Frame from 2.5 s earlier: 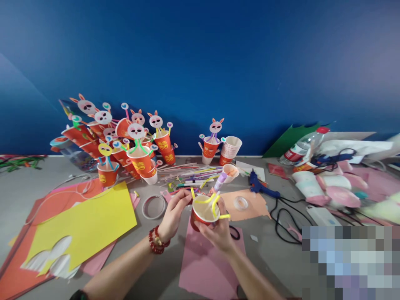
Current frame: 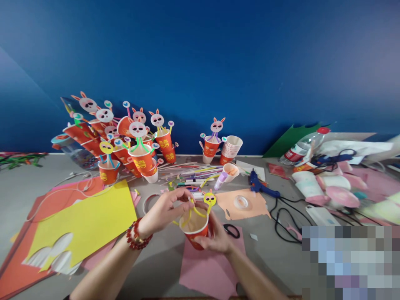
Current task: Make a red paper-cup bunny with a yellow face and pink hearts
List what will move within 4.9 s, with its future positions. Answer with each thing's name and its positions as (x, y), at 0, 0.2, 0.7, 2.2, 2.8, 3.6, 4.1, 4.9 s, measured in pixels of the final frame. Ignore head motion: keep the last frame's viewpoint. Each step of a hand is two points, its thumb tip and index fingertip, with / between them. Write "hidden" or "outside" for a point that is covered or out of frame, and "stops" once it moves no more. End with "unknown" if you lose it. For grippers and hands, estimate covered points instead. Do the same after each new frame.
red paper cup with yellow straws: (196, 229) (196, 229) (196, 228) (204, 206) (193, 191) (194, 205) (193, 206) (188, 205)
left hand: (193, 204)/(194, 202) (194, 207)/(195, 201) (193, 205)/(193, 204) (204, 209)/(210, 201) (193, 198)/(193, 186) (203, 225)/(202, 212) (203, 226)/(201, 217) (198, 225)/(197, 215)
right hand: (198, 241)/(195, 204) (198, 241)/(196, 205) (198, 241)/(195, 205) (212, 206)/(211, 189) (205, 207)/(202, 207) (203, 214)/(199, 214) (200, 217)/(196, 218) (195, 218)/(192, 221)

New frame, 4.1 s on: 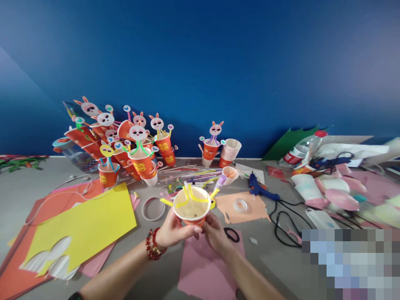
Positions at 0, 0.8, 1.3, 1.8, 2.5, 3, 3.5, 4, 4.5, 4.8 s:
red paper cup with yellow straws: (192, 209) (187, 208) (190, 208) (198, 211) (188, 208) (199, 210) (195, 207) (192, 203) (189, 198) (190, 199)
left hand: (202, 230)/(200, 220) (197, 228)/(196, 218) (198, 229)/(197, 215) (204, 230)/(198, 207) (196, 230)/(193, 213) unknown
right hand: (199, 220)/(195, 221) (194, 222)/(191, 225) (195, 222)/(192, 225) (200, 222)/(195, 222) (190, 227)/(189, 229) (198, 223)/(196, 224) (199, 221)/(197, 222) (198, 219)/(194, 219) (196, 212)/(198, 220) (196, 212)/(198, 220)

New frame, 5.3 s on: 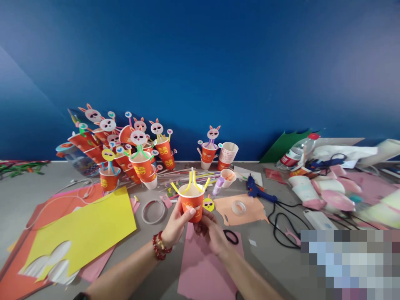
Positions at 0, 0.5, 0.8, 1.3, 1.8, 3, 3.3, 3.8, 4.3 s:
red paper cup with yellow straws: (192, 203) (183, 195) (170, 222) (166, 236) (138, 223) (132, 223) stops
black-handled scissors: (229, 236) (229, 236) (229, 236) (229, 236) (223, 247) (232, 242) (231, 241) stops
left hand: (194, 208)/(194, 198) (181, 197)/(183, 188) (171, 221)/(173, 214) (166, 237)/(164, 229) (139, 224)/(136, 221) outside/(240, 276) outside/(233, 261) (214, 286)/(213, 239) (181, 261)/(175, 226)
right hand: (196, 213)/(197, 219) (209, 205)/(209, 210) (217, 202)/(218, 212) (227, 233)/(225, 235) (234, 245)/(231, 243) (233, 243)/(229, 233) (233, 242)/(226, 233) stops

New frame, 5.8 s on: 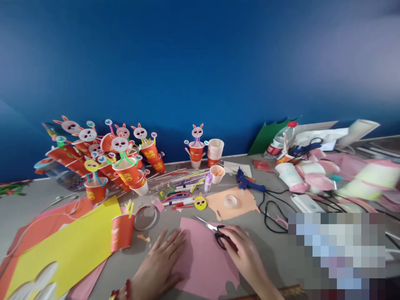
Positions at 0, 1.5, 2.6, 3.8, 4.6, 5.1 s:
yellow paper bunny face: (200, 203) (200, 203) (200, 203) (196, 206) (190, 212) (190, 213)
black-handled scissors: (216, 231) (232, 220) stops
pink paper sheet with a cut corner: (206, 258) (197, 250) (193, 249) stops
left hand: (180, 270)/(190, 241) (173, 262)/(181, 237) (178, 255)/(179, 228) (181, 238)/(185, 229) (188, 216)/(185, 225) (188, 217)/(188, 224)
right hand: (226, 237)/(220, 232) (238, 226)/(235, 221) (239, 227)/(235, 221) (203, 205)/(198, 194) (193, 216)/(200, 223) (194, 215)/(199, 223)

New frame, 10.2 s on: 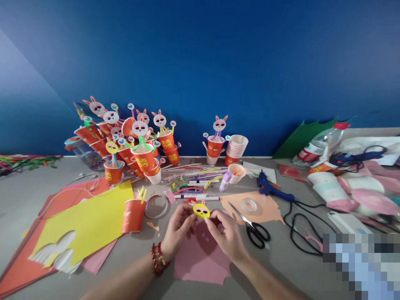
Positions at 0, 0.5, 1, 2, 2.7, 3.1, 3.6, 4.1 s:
yellow paper bunny face: (201, 211) (199, 212) (199, 215) (202, 215) (201, 223) (202, 228) (204, 231) (205, 232)
thin white tape roll: (156, 206) (156, 206) (156, 206) (156, 206) (156, 206) (159, 205) (176, 196) (203, 206)
left hand: (194, 213)/(194, 213) (199, 223)/(199, 211) (194, 221)/(201, 209) (197, 217)/(202, 214) (185, 205)/(184, 206) (160, 216)/(165, 212) (178, 205)/(181, 202) (201, 220)/(205, 219)
right hand: (207, 218)/(211, 226) (210, 224)/(205, 224) (205, 229)/(204, 223) (210, 216)/(209, 217) (209, 218)/(209, 217) (209, 223)/(205, 221) (207, 220)/(206, 221) (213, 220)/(207, 204)

